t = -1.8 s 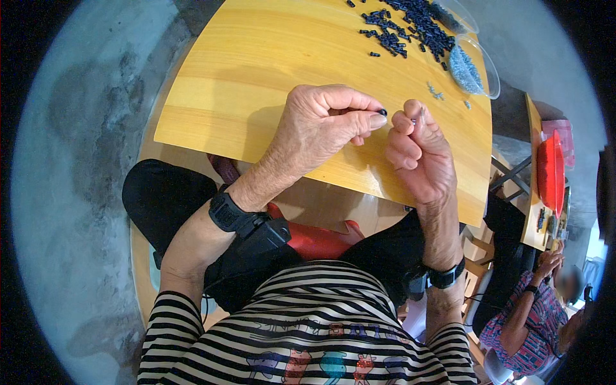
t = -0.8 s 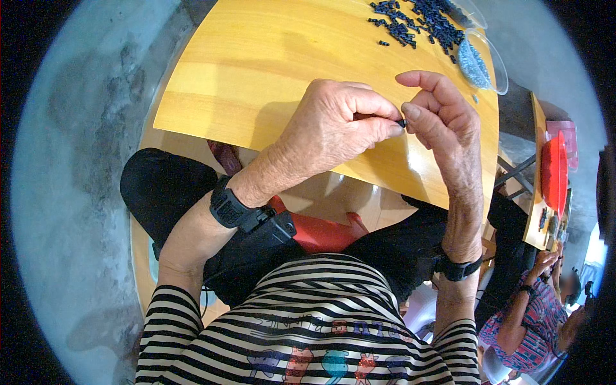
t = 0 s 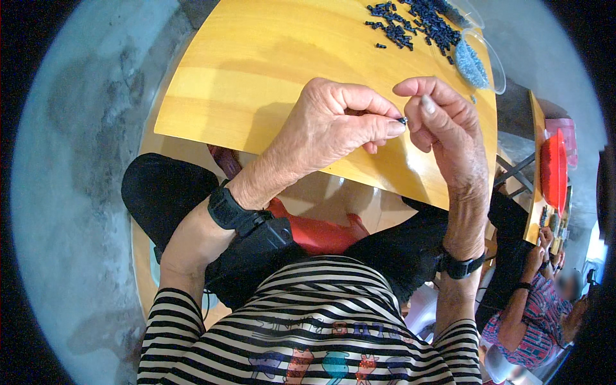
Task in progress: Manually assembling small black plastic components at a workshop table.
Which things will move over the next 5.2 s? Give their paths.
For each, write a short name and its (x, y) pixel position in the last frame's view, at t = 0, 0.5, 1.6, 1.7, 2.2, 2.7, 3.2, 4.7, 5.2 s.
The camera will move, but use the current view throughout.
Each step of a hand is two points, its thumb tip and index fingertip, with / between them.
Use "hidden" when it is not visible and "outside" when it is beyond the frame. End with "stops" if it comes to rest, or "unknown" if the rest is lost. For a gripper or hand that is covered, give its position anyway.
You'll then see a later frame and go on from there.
small black plastic cap: (401, 121) (400, 122) (386, 103) (387, 104) (371, 98) (367, 87) (381, 100) (382, 97) (383, 88)
tiny light blue insert: (405, 120) (404, 122) (390, 103) (389, 104) (373, 98) (369, 86) (383, 99) hidden hidden
black plastic tube: (380, 45) (380, 45) (380, 45) (380, 45) (380, 45) (392, 61) (407, 85) (388, 97) (391, 90)
left hand: (396, 128)/(395, 126) (394, 131)/(394, 121) (380, 113)/(384, 102) (380, 113)/(384, 102) (367, 106)/(368, 103) (362, 93)/(364, 91) (376, 108)/(378, 101) (379, 106)/(381, 104) (380, 98)/(382, 94)
right hand: (422, 98)/(401, 94) (406, 114)/(394, 101) (396, 101)/(380, 89) (395, 101)/(380, 89) (400, 62)/(388, 61) (388, 44)/(388, 43) (418, 82)/(397, 70) (385, 99)/(381, 87) (388, 97)/(380, 73)

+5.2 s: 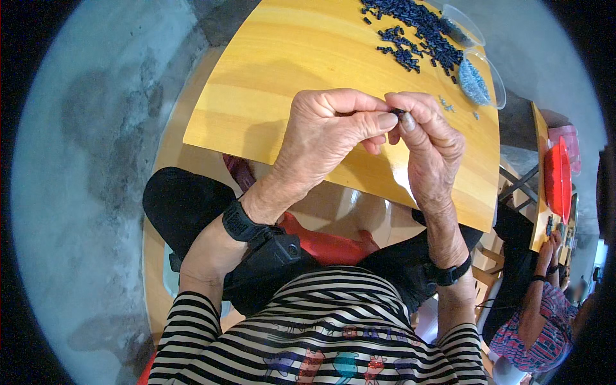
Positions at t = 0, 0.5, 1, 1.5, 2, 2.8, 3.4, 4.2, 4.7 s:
small black plastic cap: (394, 112) (396, 114) (396, 118) (396, 117) (395, 116) hidden hidden hidden (395, 99)
black plastic tube: (400, 114) (393, 124) (393, 128) hidden hidden hidden hidden hidden hidden
left hand: (391, 120)/(392, 116) (387, 118)/(392, 117) (384, 122)/(389, 123) (389, 123)/(392, 125) (389, 126)/(390, 122) (401, 114)/(402, 111) (405, 98)/(401, 93) (398, 103)/(392, 97) (393, 105)/(387, 97)
right hand: (397, 119)/(391, 98) (386, 136)/(390, 99) (378, 144)/(385, 105) (375, 144)/(385, 107) (380, 147)/(393, 92) (410, 103)/(400, 97) (411, 89)/(405, 86) (400, 93)/(397, 91) (398, 92)/(394, 92)

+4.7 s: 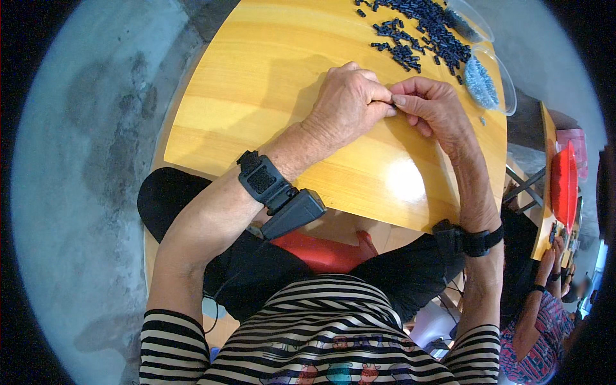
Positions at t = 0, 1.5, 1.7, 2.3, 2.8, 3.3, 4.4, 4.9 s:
right hand: (395, 96)/(391, 95) (393, 99)/(389, 99) (396, 98)/(390, 97) (408, 90)/(397, 92) (401, 97)/(393, 96) (450, 48)/(419, 51) (399, 38)/(366, 38) unknown

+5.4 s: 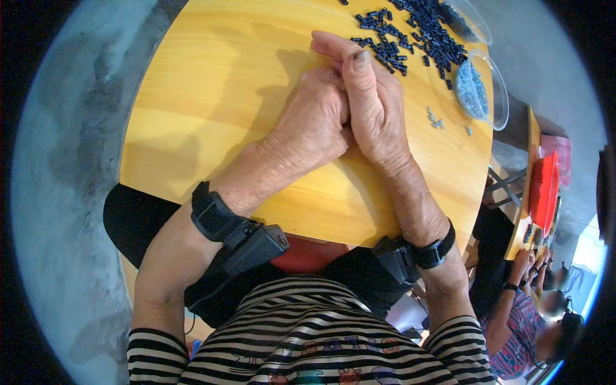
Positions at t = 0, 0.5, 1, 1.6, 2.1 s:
small black plastic cap: hidden hidden (375, 140) (364, 176) hidden
left hand: (370, 121)/(364, 108) (367, 120)/(362, 107) (369, 157)/(359, 149) (350, 186)/(344, 185) (348, 191)/(346, 191)
right hand: (357, 52)/(329, 46) (367, 48)/(332, 36) (361, 197)/(382, 131) (334, 207)/(372, 176) (335, 215)/(376, 189)

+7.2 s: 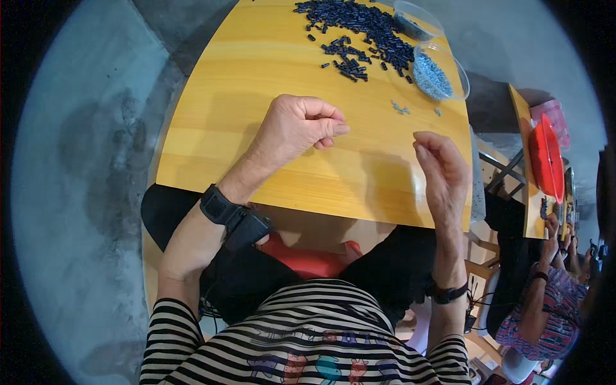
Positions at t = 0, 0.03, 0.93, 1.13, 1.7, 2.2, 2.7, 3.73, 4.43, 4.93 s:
small black plastic cap: hidden hidden (346, 113) (345, 114) (335, 111) (340, 126) (339, 127) (338, 130) (335, 129) (338, 133)
tiny light blue insert: hidden hidden hidden hidden (359, 123) hidden hidden (355, 128) (351, 133) (353, 137)
left hand: (338, 127)/(335, 127) (342, 125)/(339, 126) (337, 110)/(346, 111) (336, 110)/(347, 112) (324, 103)/(339, 111) (328, 115)/(338, 121) (330, 127)/(338, 134) (335, 131)/(339, 129) (329, 129)/(334, 127) (330, 132)/(335, 131)
right hand: (423, 152)/(424, 140) (418, 146)/(420, 136) (392, 96)/(393, 95) (389, 98)/(386, 103) (366, 116)/(354, 117) (355, 121)/(347, 121) (343, 125)/(341, 124) (361, 122)/(353, 121) (355, 129)/(346, 127) (356, 132)/(351, 130)

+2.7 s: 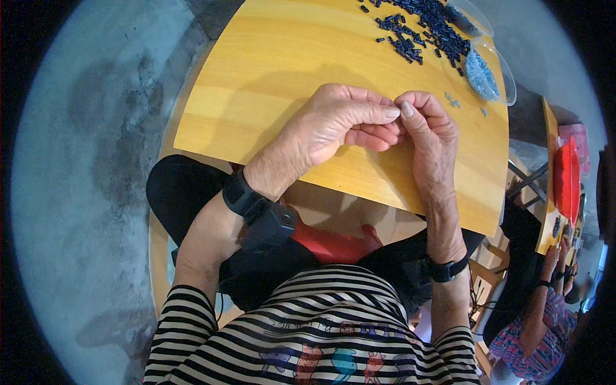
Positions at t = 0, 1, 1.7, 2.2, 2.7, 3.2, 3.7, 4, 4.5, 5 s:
small black plastic cap: (398, 107) (397, 111) (391, 108) (394, 113) (393, 119) (396, 128) (398, 126) (401, 125) (409, 128) (404, 131)
tiny light blue insert: hidden (413, 112) (408, 116) (411, 121) (404, 125) (401, 127) (405, 127) (407, 127) (412, 127) (406, 130)
left hand: (391, 105)/(395, 115) (395, 111)/(397, 110) (387, 108)/(389, 107) (386, 111)/(390, 111) (388, 117)/(390, 117) (393, 122)/(392, 124) (396, 123)/(396, 124) (396, 123)/(398, 125) (405, 124)/(409, 124) (397, 123)/(401, 123)
right hand: (402, 106)/(398, 104) (421, 107)/(413, 103) (412, 113)/(403, 108) (415, 116)/(410, 113) (410, 121)/(404, 108) (405, 121)/(404, 103) (402, 120)/(401, 107) (405, 116)/(399, 104) (422, 115)/(402, 102) (409, 119)/(396, 105)

